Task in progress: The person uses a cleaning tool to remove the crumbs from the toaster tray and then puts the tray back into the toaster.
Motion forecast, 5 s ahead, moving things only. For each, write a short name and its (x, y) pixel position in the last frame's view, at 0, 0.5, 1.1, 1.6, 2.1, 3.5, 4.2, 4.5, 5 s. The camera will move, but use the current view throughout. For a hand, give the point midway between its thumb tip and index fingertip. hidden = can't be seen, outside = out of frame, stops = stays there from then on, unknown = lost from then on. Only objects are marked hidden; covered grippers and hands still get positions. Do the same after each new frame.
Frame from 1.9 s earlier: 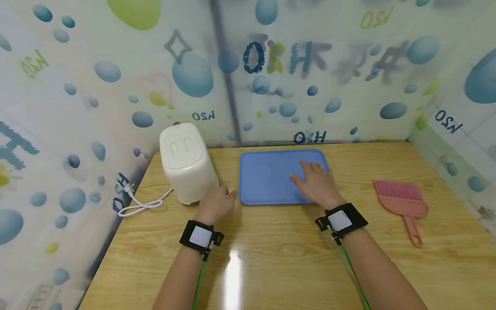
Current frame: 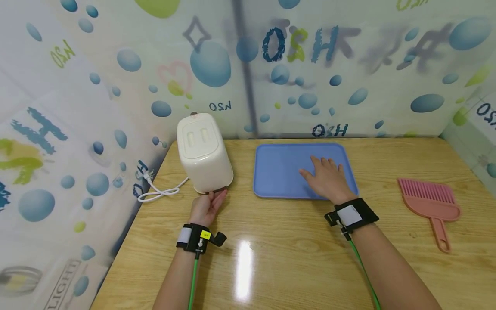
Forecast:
metal toaster crumb tray: (219, 189) (220, 192) (218, 192) (219, 192) (217, 193) (220, 202) (224, 211) (228, 212) (246, 200)
left hand: (220, 190) (222, 192) (219, 199) (217, 198) (217, 199) (222, 221) (228, 239) (233, 243) (242, 227)

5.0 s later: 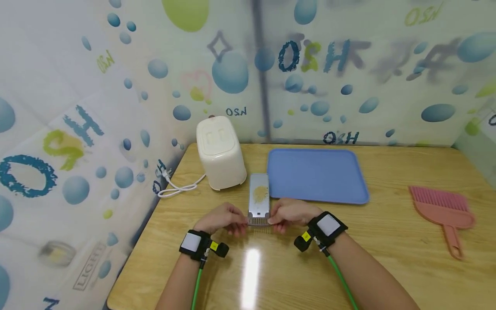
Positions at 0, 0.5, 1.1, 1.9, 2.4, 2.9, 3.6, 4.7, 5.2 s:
metal toaster crumb tray: (259, 199) (282, 172) (291, 164) (284, 164) (288, 168) (287, 170) (288, 172) (291, 175) (281, 180)
pink hand brush: (445, 214) (445, 214) (445, 214) (445, 214) (439, 211) (434, 205) (426, 196) (329, 148) (299, 159)
left hand: (255, 224) (269, 185) (270, 168) (264, 167) (267, 169) (268, 171) (268, 172) (276, 173) (278, 173)
right hand: (276, 224) (285, 197) (277, 188) (364, 190) (454, 208) unknown

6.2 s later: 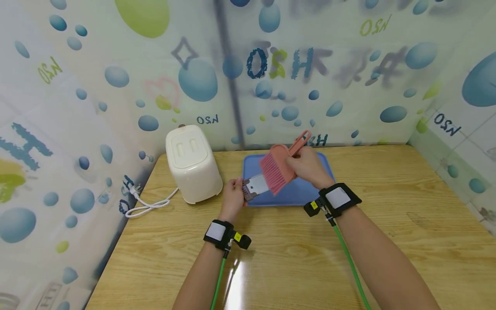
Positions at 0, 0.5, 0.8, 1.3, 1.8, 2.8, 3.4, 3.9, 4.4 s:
metal toaster crumb tray: (259, 184) (263, 183) (263, 182) (263, 181) (262, 181) (250, 194) (252, 191) (256, 187) (260, 186)
pink hand brush: (282, 164) (292, 163) (297, 163) (303, 162) (301, 154) (264, 171) (266, 171) (277, 168) (287, 166)
right hand: (292, 159) (303, 157) (309, 157) (314, 155) (312, 149) (274, 164) (277, 164) (288, 162) (299, 160)

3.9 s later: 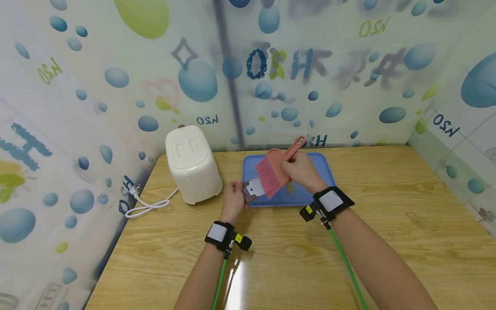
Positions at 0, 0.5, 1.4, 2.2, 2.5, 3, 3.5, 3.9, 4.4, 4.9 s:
metal toaster crumb tray: (256, 188) (260, 187) (262, 184) (262, 184) (263, 185) (255, 190) (246, 196) (247, 195) (254, 189) (261, 187)
pink hand brush: (277, 169) (287, 167) (300, 162) (299, 153) (285, 155) (266, 166) (262, 175) (263, 176) (275, 171) (288, 167)
right hand: (288, 163) (298, 160) (311, 156) (309, 148) (296, 149) (277, 160) (271, 169) (274, 168) (285, 165) (300, 161)

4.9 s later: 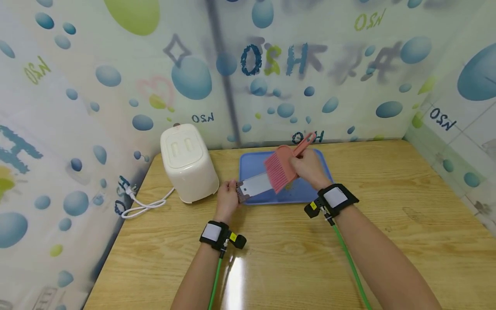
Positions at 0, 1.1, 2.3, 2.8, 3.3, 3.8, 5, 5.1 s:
metal toaster crumb tray: (257, 185) (259, 184) (244, 195) (246, 194) (251, 189) (256, 188) stops
pink hand brush: (284, 164) (304, 159) (257, 172) (262, 172) (272, 170) (283, 166) (300, 160) (296, 160)
right hand: (296, 158) (315, 151) (264, 163) (270, 164) (279, 160) (291, 157) (308, 151) (305, 150)

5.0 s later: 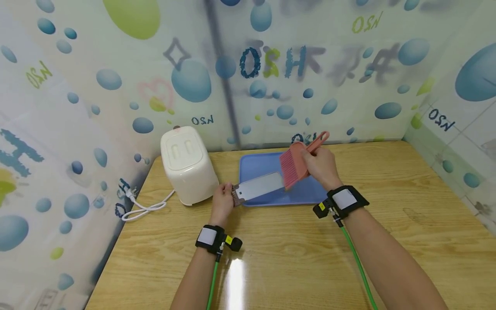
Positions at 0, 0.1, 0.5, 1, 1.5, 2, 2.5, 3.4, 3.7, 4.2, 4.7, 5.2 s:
metal toaster crumb tray: (258, 187) (258, 187) (256, 189) (247, 194) (243, 198) (246, 194) (249, 193) (256, 189) (256, 189) (255, 187) (256, 187) (245, 192)
pink hand brush: (299, 161) (296, 161) (277, 163) (261, 172) (258, 177) (263, 175) (267, 175) (286, 171) (292, 168) (297, 166) (279, 161) (260, 174)
right hand: (308, 152) (305, 152) (285, 153) (270, 164) (265, 170) (269, 162) (274, 159) (295, 157) (301, 156) (307, 152) (288, 149) (269, 160)

